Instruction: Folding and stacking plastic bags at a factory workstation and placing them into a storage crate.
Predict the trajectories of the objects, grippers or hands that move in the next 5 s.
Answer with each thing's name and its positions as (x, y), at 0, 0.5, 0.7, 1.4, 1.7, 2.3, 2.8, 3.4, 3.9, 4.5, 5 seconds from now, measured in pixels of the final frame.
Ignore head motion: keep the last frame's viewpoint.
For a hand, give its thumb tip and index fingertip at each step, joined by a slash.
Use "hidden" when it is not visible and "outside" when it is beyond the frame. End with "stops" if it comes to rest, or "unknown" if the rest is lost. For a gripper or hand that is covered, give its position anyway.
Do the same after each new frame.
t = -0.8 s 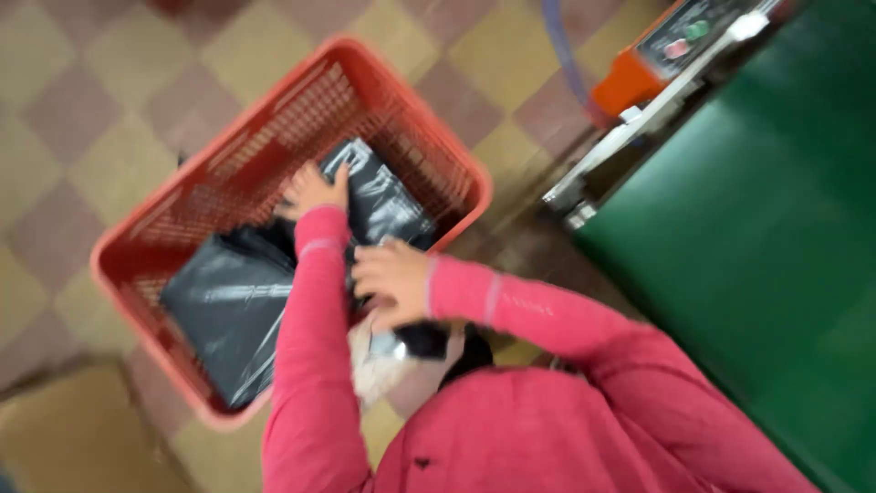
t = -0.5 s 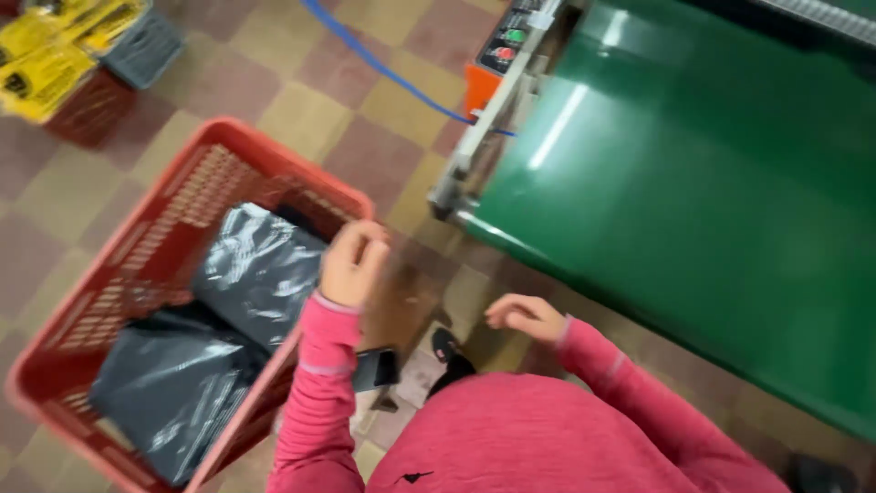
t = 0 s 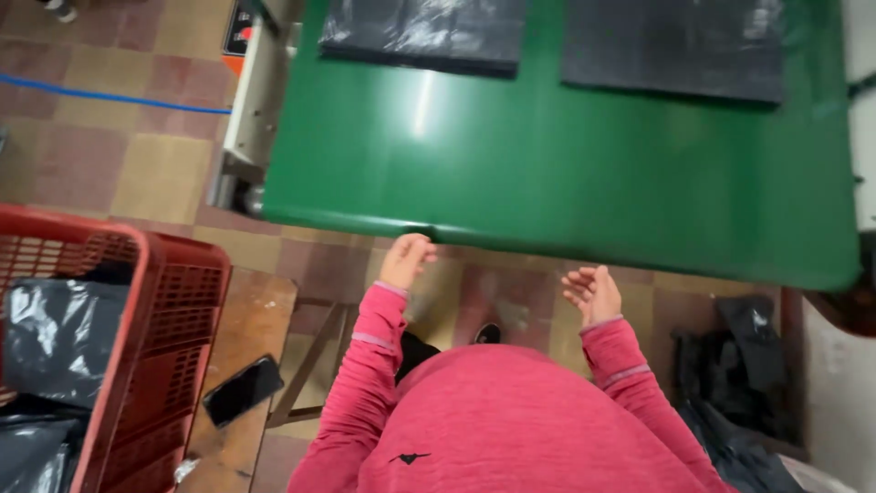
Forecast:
black plastic bag bundle: (422, 27) (422, 27) (418, 156) (417, 57) (425, 49) (416, 61) (422, 47) (421, 61) (419, 100) (431, 115) (465, 157)
black plastic bag bundle: (673, 44) (673, 44) (673, 182) (673, 126) stops
left hand: (423, 240)/(427, 239) (382, 238)/(397, 239) (381, 270)/(379, 272) outside (342, 85)/(317, 74) (316, 148)/(310, 155) (387, 88)/(366, 59) (370, 31)/(400, 38) (320, 70)/(316, 67) (397, 209)/(390, 203) (389, 143)/(387, 150)
right hand: (602, 266)/(582, 268) (644, 270)/(627, 267) (653, 311)/(645, 300) (599, 70)/(551, 90) (509, 140)/(517, 141) (524, 156)/(528, 160) outside outside (500, 158)/(484, 147) (410, 212)/(399, 197) (507, 205)/(507, 211)

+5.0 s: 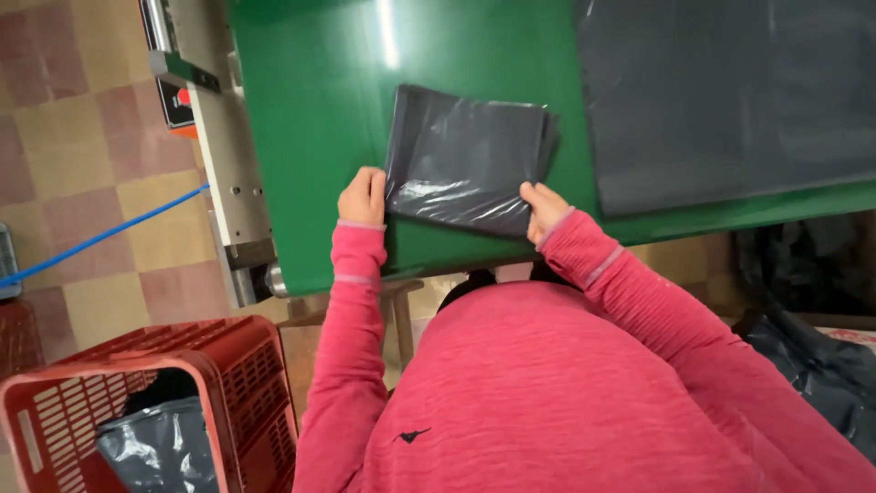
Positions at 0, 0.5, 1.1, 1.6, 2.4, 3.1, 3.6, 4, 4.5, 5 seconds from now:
black plastic bag bundle: (468, 160) (439, 204) (438, 213) stops
black plastic bag bundle: (732, 99) (732, 99) (739, 28) outside outside (759, 43) (751, 91) (777, 104) (793, 109) (525, 175)
left hand: (379, 172)/(379, 178) (401, 208)/(369, 200) (644, 173)/(625, 157) (637, 67)/(611, 48) outside (658, 62)/(618, 37) (722, 202)/(704, 194) (682, 68)/(669, 94) (745, 81)/(736, 72) (465, 188)/(441, 192)
right hand: (527, 190)/(528, 196) (693, 173)/(690, 156) outside outside outside (874, 99)/(851, 91) (734, 201)/(721, 175) (820, 171)/(811, 169) (816, 176)/(819, 171) (588, 183)/(588, 160)

